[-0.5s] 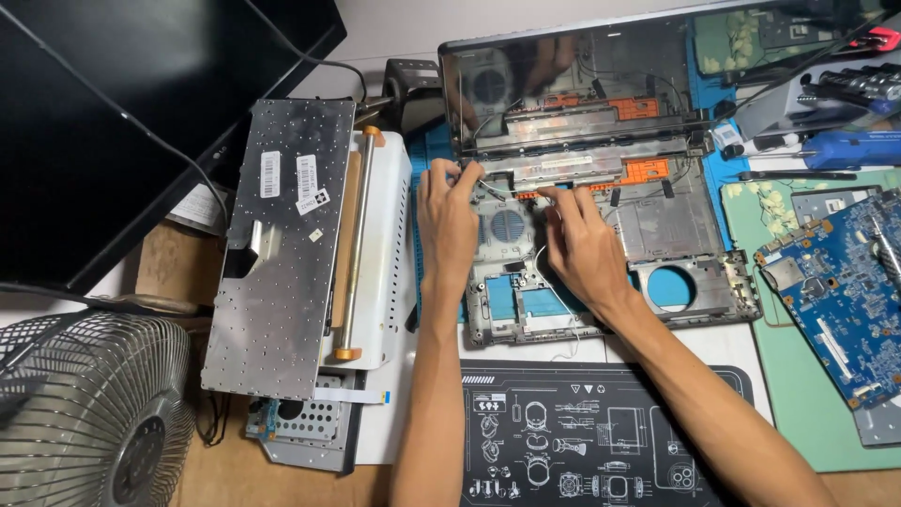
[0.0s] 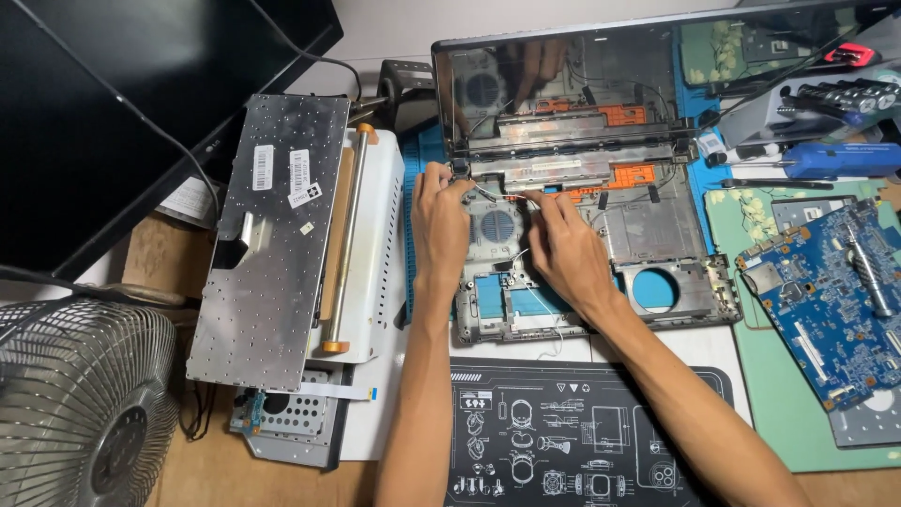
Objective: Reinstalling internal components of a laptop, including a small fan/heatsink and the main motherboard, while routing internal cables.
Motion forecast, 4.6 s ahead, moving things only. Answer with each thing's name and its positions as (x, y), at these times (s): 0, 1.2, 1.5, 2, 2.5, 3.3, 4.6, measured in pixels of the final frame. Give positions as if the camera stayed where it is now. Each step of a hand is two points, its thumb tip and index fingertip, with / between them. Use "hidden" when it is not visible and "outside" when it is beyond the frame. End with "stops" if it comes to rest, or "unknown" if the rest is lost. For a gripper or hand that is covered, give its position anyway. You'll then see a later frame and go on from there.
thin white wire: (525, 252) (508, 254) (496, 255) (492, 264) (493, 266) (493, 274) (495, 261)
left hand: (452, 203)/(471, 190) (455, 185)/(472, 191) (456, 185)/(473, 192) (455, 186)/(475, 192) (459, 182)/(478, 196) (460, 182)/(478, 201) (464, 185)/(481, 205)
right hand: (540, 225)/(526, 198) (511, 201)/(507, 190) (499, 188)/(499, 187) (498, 195)/(495, 192) (495, 199)/(494, 194) (503, 205)/(499, 199) (500, 200)/(501, 202)

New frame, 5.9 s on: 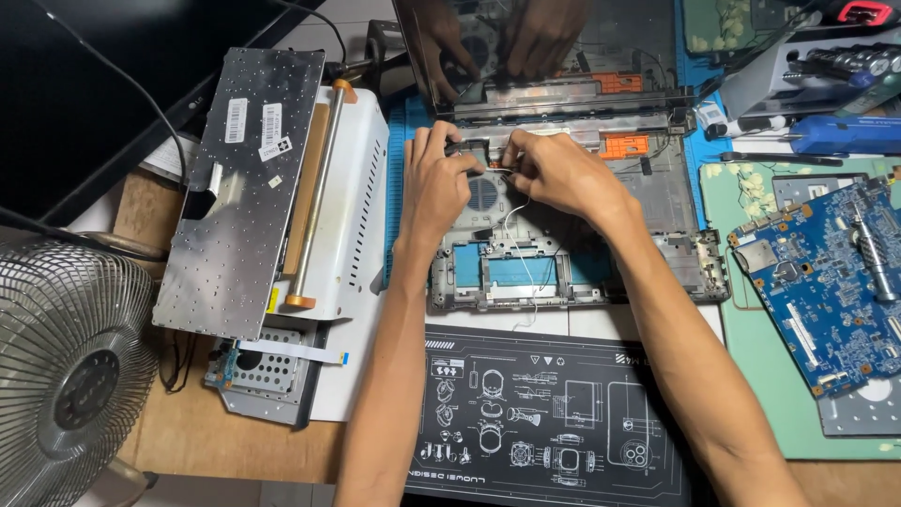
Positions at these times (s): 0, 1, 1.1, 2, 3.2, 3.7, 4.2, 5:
thin white wire: (507, 223) (520, 220) (522, 221) (499, 226) (502, 222) (504, 222) (498, 233) (486, 247)
thin black wire: (543, 249) (556, 242) (557, 242) hidden (570, 226) (565, 235) stops
left hand: (460, 156)/(478, 178) (465, 163)/(492, 181) (465, 163)/(492, 180) (429, 142)/(448, 158) (463, 154)/(476, 161) (508, 170)/(500, 178) (512, 220)/(504, 220) (497, 207)/(518, 196)
right hand: (518, 185)/(514, 173) (519, 197)/(512, 194) (520, 196)/(513, 193) (473, 174)/(478, 163) (550, 167)/(546, 171) (544, 212)/(544, 202) (542, 216)/(544, 202) (545, 216)/(512, 173)

